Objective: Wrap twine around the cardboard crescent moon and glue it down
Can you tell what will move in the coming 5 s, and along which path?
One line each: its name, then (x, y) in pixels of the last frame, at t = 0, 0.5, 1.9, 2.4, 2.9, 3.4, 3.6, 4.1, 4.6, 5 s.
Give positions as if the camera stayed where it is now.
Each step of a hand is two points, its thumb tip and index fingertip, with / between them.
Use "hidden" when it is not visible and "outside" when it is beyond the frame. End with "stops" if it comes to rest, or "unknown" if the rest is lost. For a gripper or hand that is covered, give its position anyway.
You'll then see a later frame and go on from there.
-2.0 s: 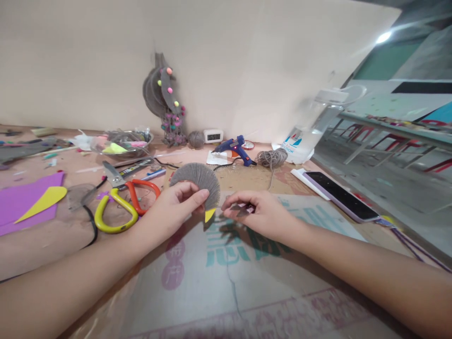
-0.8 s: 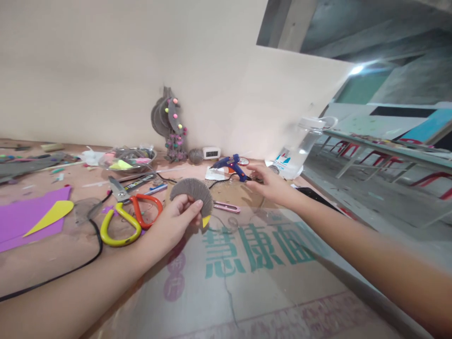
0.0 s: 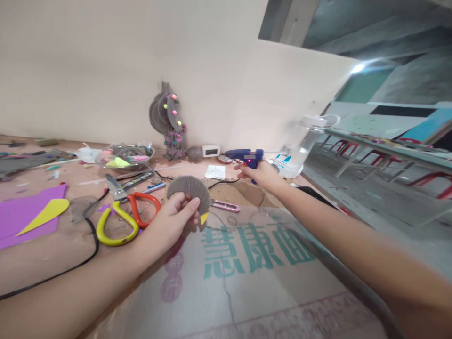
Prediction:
blue hot glue gun: (246, 156) (254, 205) (249, 210) (250, 210) (247, 206) (237, 158) (229, 160) (228, 164) stops
loose strand of gray twine: (221, 222) (221, 222) (221, 222) (221, 222) (221, 222) (221, 222) (221, 222) (221, 222) (212, 216) (216, 214)
right hand: (241, 168)/(238, 169) (244, 213)/(244, 214) (239, 218)/(245, 219) (240, 218)/(245, 220) (239, 211)/(242, 211) (235, 165)/(236, 165) (228, 166)/(231, 166) (238, 171)/(242, 161) (213, 216)/(213, 207) (216, 212)/(217, 217)

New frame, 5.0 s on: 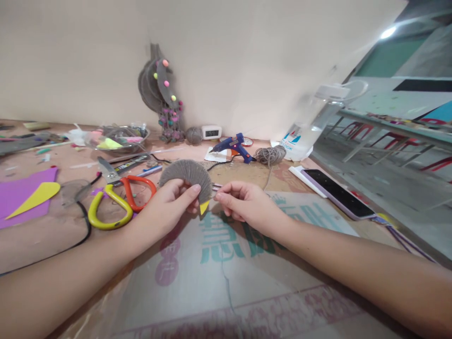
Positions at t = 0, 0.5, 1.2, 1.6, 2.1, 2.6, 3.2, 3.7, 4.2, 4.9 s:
blue hot glue gun: (232, 146) (232, 146) (232, 146) (232, 146) (232, 146) (232, 146) (241, 134) (270, 180) (254, 201) (252, 203)
loose strand of gray twine: (215, 198) (215, 196) (211, 211) (219, 197) (213, 213) stops
left hand: (204, 186)/(198, 200) (202, 186)/(198, 200) (204, 184)/(197, 197) (203, 184)/(205, 202) (198, 182)/(198, 192) (201, 180)/(198, 190) (198, 179)/(196, 188) (196, 180)/(195, 181) stops
right hand: (215, 195)/(217, 200) (216, 192)/(217, 197) (206, 209)/(212, 215) (220, 198)/(223, 201) (219, 211)/(223, 199) (246, 157)/(249, 144) (238, 145)/(239, 150) (254, 189)/(255, 192) (244, 212)/(249, 209) (243, 212)/(248, 209)

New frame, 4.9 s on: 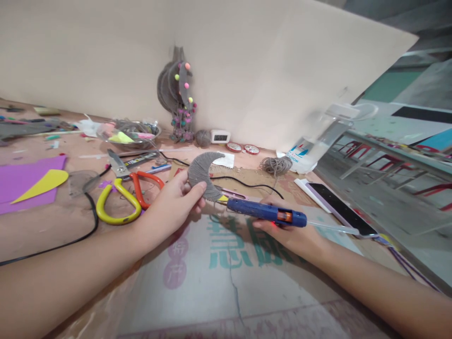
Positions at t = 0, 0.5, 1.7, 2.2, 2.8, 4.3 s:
blue hot glue gun: (266, 212) (267, 212) (284, 174) (290, 171) (270, 204) (273, 196)
left hand: (210, 183)/(208, 183) (210, 184)/(207, 185) (203, 175)/(202, 179) (206, 177)/(202, 181) stops
right hand: (253, 220)/(258, 217) (253, 221)/(260, 219) (272, 182)/(271, 195) (274, 174)/(271, 186) (258, 213)/(259, 211) (257, 200)/(256, 200)

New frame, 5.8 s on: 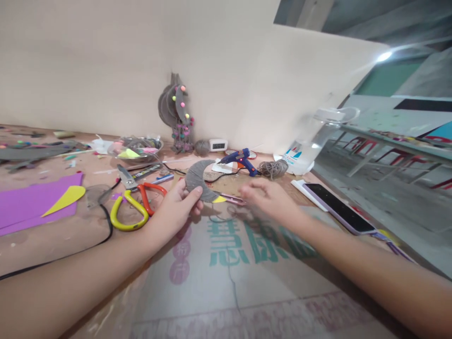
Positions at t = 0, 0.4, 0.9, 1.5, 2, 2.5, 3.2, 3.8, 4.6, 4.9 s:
twine-wrapped cardboard crescent moon: (195, 178) (202, 190) (210, 191) (209, 189) (206, 180) (207, 183) (205, 183) (212, 185) (211, 192) (209, 190)
loose strand of gray twine: (221, 217) (218, 220) (227, 203) (230, 203) (240, 202) (236, 201) (235, 201) (229, 218) (230, 214) (229, 233)
left hand: (205, 188)/(204, 188) (208, 191)/(206, 177) (224, 216)/(218, 197) (223, 216)/(216, 205) (219, 209)/(211, 201) (223, 213)/(213, 206) (205, 192)/(209, 204) (212, 202)/(217, 187) (218, 201)/(215, 178) (214, 196)/(212, 177)
right hand: (241, 188)/(241, 195) (222, 225)/(221, 228) (230, 202)/(226, 206) (235, 199)/(232, 205) (243, 197)/(242, 205) (239, 198)/(239, 207) (247, 189)/(240, 183) (227, 219)/(232, 224) (232, 211)/(232, 218) (237, 200)/(229, 196)

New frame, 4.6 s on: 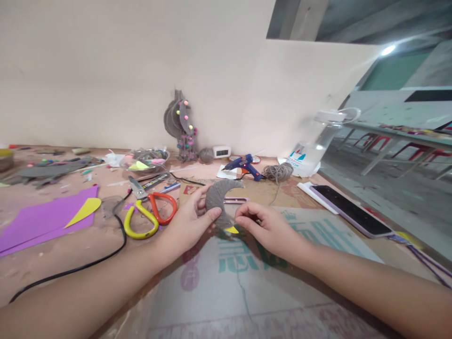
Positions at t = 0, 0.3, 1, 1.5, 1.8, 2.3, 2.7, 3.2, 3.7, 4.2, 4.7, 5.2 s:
pink thread snips: (235, 201) (235, 201) (235, 201) (230, 200) (247, 179) (240, 212) (238, 215) (238, 217) (238, 217) (242, 212) (250, 204) (248, 198)
loose strand of gray twine: (234, 220) (234, 244) stops
left hand: (223, 208)/(219, 186) (219, 203)/(217, 185) (215, 200)/(214, 187) (215, 200)/(214, 188) (214, 201)/(212, 188) (217, 203)/(215, 189) (217, 204)/(216, 189) (216, 204)/(216, 189) (219, 204)/(219, 191) (220, 204)/(218, 192) (218, 205)/(219, 193) (214, 202)/(217, 199)
right hand: (237, 218)/(238, 224) (242, 207)/(234, 203) (251, 194)/(244, 192) (235, 200)/(225, 200) (253, 184)/(241, 181) (245, 217)/(232, 202) (242, 219)/(229, 207) (241, 220)/(229, 209) (243, 219)/(229, 210) (248, 215)/(234, 205) (252, 208)/(238, 192) (240, 221)/(235, 200)

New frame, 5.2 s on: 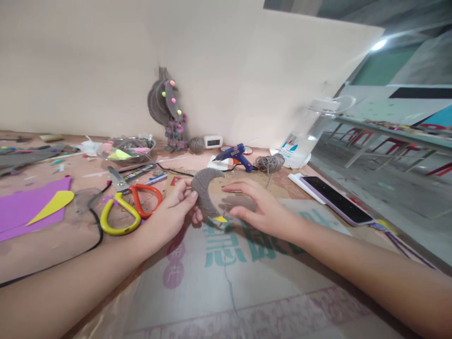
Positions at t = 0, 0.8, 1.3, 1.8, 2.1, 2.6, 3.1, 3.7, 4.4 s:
twine-wrapped cardboard crescent moon: (201, 188) (193, 191) (189, 180) (188, 177) (193, 179) (186, 179) stops
blue hot glue gun: (234, 153) (234, 153) (234, 153) (235, 153) (241, 146) (262, 182) (248, 212) (245, 214) (244, 215)
loose strand of gray twine: (224, 233) (217, 234) stops
left hand: (202, 193)/(205, 189) (206, 195)/(203, 207) (197, 182)/(196, 199) (194, 182)/(196, 201) (198, 184)/(197, 201) (196, 184)/(195, 200) (197, 186)/(193, 204) stops
right hand: (230, 212)/(224, 191) (219, 237)/(226, 223) (252, 178)/(252, 181) (235, 162)/(238, 156) (238, 156)/(242, 163) (249, 190)/(250, 198) (237, 227)/(249, 222) (234, 229)/(248, 224) (232, 230)/(248, 225)

